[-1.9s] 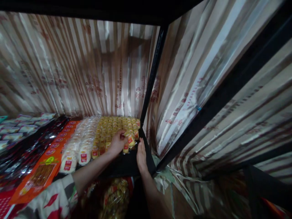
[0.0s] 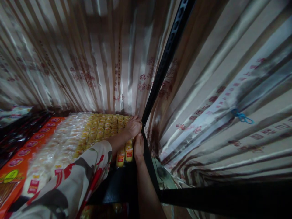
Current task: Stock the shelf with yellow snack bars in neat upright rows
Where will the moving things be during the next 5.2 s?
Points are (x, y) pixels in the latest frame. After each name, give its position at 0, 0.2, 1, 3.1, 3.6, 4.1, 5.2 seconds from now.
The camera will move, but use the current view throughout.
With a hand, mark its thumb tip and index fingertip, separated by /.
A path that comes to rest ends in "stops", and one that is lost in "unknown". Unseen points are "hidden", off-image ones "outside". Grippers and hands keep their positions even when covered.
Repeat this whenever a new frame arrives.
yellow snack bar with red label: hidden hidden hidden hidden hidden (85, 216) (144, 127)
left hand: (140, 126)/(140, 129) (140, 126)/(139, 129) (122, 200)/(133, 198) unknown
right hand: (140, 134)/(138, 132) (141, 134)/(137, 132) (145, 158)/(140, 149) (99, 207)/(100, 198) (95, 214)/(95, 199) outside/(91, 217) (144, 144)/(149, 133)

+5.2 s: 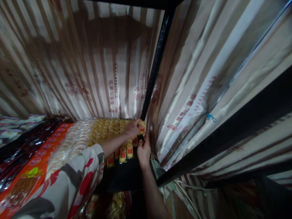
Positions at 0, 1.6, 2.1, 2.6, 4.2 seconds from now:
left hand: (140, 126)/(143, 122) (139, 128)/(140, 129) (142, 130)/(144, 130) (140, 162)/(145, 161) unknown
right hand: (142, 140)/(146, 132) (140, 137)/(139, 133) (141, 137)/(139, 134) (139, 160)/(136, 153) unknown

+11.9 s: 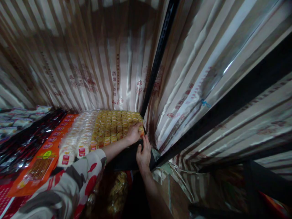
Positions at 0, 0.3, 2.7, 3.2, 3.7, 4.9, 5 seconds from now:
yellow snack bar with red label: (141, 130) (145, 126) (141, 128) stops
left hand: (139, 131)/(143, 125) (143, 127)/(147, 122) (95, 191)/(98, 189) unknown
right hand: (141, 145)/(143, 136) (142, 140)/(144, 131) (99, 185)/(97, 182) (108, 188)/(104, 188) unknown

